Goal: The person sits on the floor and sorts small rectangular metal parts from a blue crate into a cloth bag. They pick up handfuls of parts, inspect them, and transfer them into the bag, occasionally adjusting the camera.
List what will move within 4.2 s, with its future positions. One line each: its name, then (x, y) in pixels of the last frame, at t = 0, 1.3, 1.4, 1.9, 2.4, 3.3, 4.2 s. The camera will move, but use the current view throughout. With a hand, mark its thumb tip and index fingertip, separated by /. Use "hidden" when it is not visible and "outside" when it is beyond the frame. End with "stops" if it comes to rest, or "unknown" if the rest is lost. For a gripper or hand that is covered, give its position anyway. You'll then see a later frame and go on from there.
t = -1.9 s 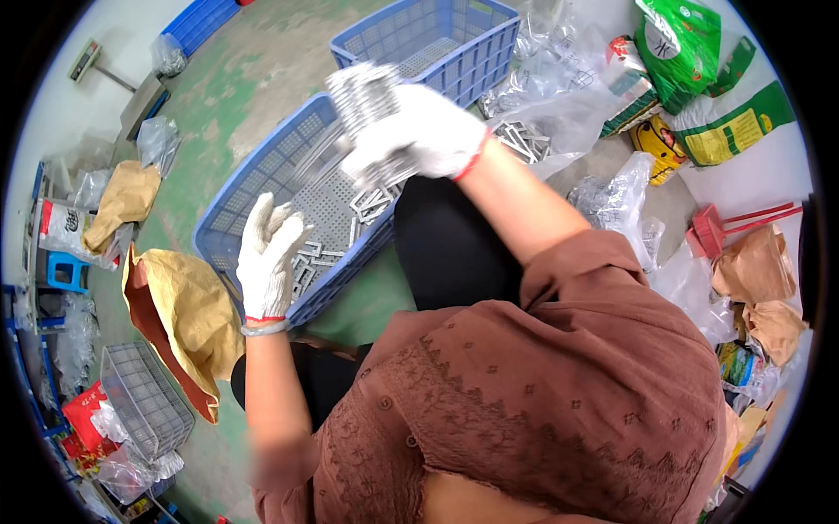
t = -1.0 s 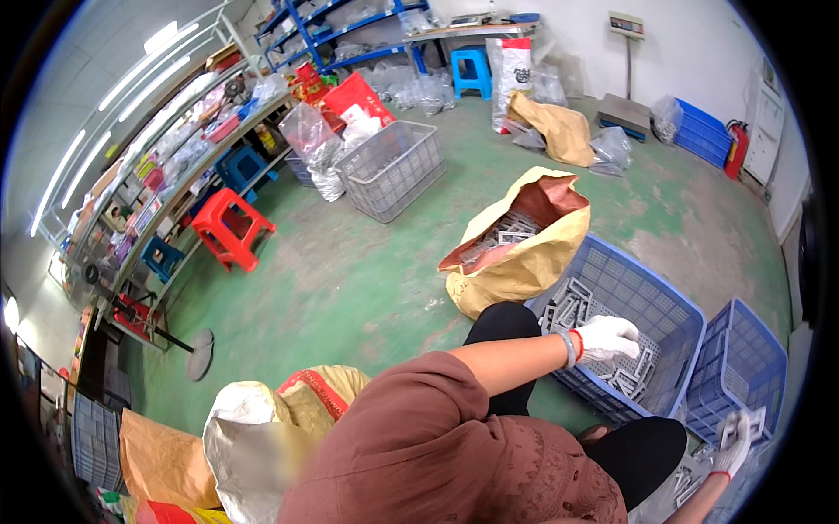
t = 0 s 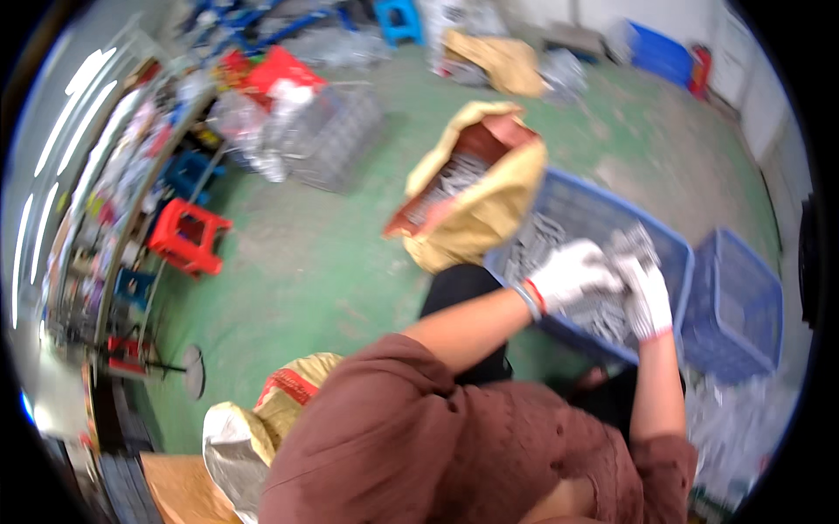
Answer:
stack of rectangular metal frames: (633, 249) (629, 286) (633, 291) (639, 322) (619, 343) (600, 344) (625, 336)
rectangular metal frame: (608, 259) (594, 251) (598, 254) (609, 274) (598, 283) (591, 288) (607, 282)
left hand: (613, 284)/(605, 276) (586, 265)/(582, 249) (587, 267)/(588, 249) (588, 277)/(600, 262) (587, 267)/(601, 237) (598, 268)/(606, 235) (598, 272)/(602, 253)
right hand: (622, 258)/(616, 249) (625, 272)/(622, 241) (627, 279)/(624, 242) (633, 321)/(627, 270) (611, 354)/(604, 301) (582, 359)/(582, 322) (625, 334)/(620, 293)

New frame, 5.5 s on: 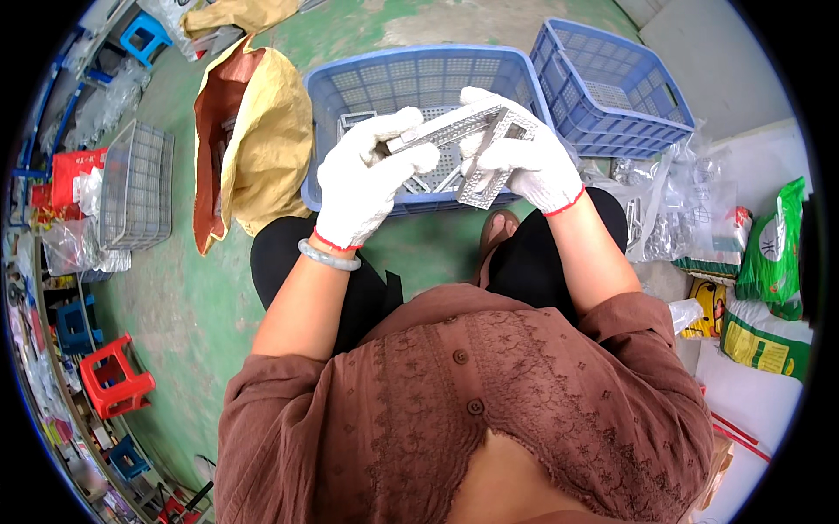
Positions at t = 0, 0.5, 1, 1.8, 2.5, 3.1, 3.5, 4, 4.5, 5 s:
stack of rectangular metal frames: (494, 159) (499, 156) (500, 154) (502, 156) (506, 158) (511, 157) (512, 158) stops
rectangular metal frame: (444, 130) (455, 133) (459, 134) (459, 141) (458, 141) (459, 139) (460, 139) (459, 139) (462, 140) (464, 144)
left hand: (421, 159)/(410, 118) (436, 172)/(422, 126) (441, 178)/(427, 130) (456, 185)/(441, 141) (459, 186)/(439, 145) (451, 183)/(440, 147) (446, 172)/(441, 147) (440, 166)/(445, 149) (452, 179)/(460, 160) (456, 187)/(461, 167)
right hand: (489, 150)/(467, 102) (496, 152)/(472, 96) (492, 142)/(475, 91) (494, 142)/(471, 100) (492, 140)/(470, 102) (504, 141)/(477, 102) (503, 144)/(479, 109) (505, 144)/(481, 116) (504, 143)/(481, 106) (509, 143)/(479, 103)

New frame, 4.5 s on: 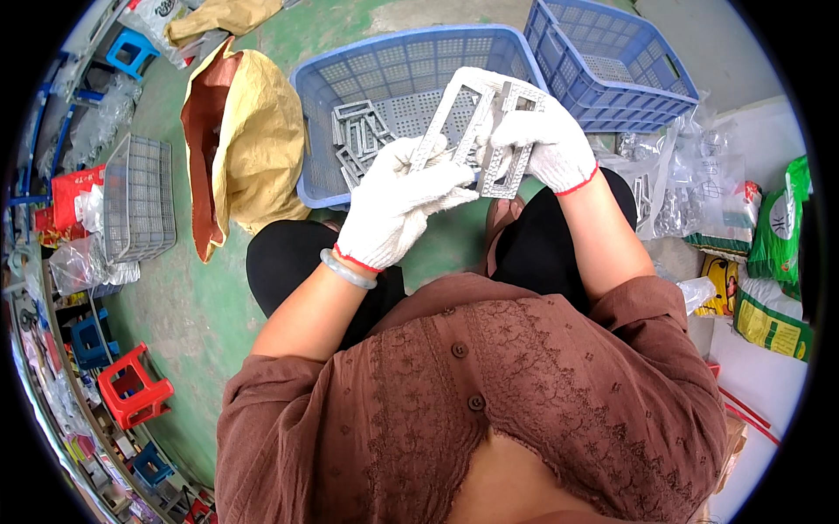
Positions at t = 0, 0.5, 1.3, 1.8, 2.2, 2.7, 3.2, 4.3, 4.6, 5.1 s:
stack of rectangular metal frames: (513, 140) (513, 141) (513, 141) (513, 141) (505, 140) (499, 144) (485, 151) (460, 129) (454, 120) (438, 116)
rectangular metal frame: (452, 126) (454, 130) (456, 131) (458, 134) (450, 131) (435, 133) (432, 133) hidden hidden hidden
left hand: (443, 168)/(451, 147) (449, 176)/(454, 155) (452, 181)/(457, 153) (454, 189)/(451, 153) (440, 178)/(426, 138) (412, 167)/(402, 122) (432, 171)/(372, 91) (228, 71)/(207, 76) (448, 149)/(444, 135) (396, 144)/(388, 109)
right hand: (497, 126)/(470, 88) (502, 125)/(468, 85) (498, 124)/(465, 88) (499, 124)/(466, 89) (498, 128)/(463, 85) (494, 131)/(458, 92) (490, 145)/(463, 88) (485, 86)/(448, 74) (504, 79)/(457, 59) (477, 110)/(444, 73)

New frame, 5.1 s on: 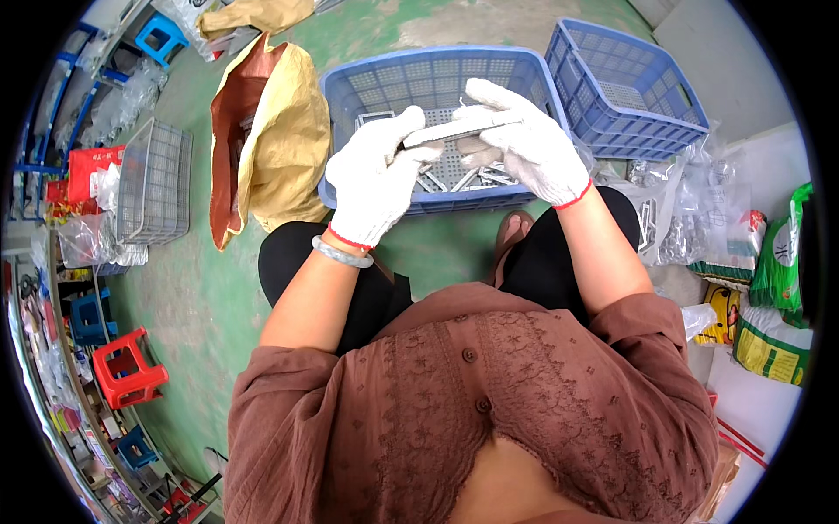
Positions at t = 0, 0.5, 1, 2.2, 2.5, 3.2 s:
left hand: (420, 152)/(416, 118) (418, 151)/(411, 118) (415, 155)/(401, 112) (296, 75)/(276, 64) (361, 99)/(347, 74) (363, 126)/(360, 96)
right hand: (498, 125)/(469, 89) (494, 135)/(467, 94) (493, 134)/(466, 91) (501, 138)/(494, 114) (512, 177)/(502, 151) (505, 178)/(493, 164)

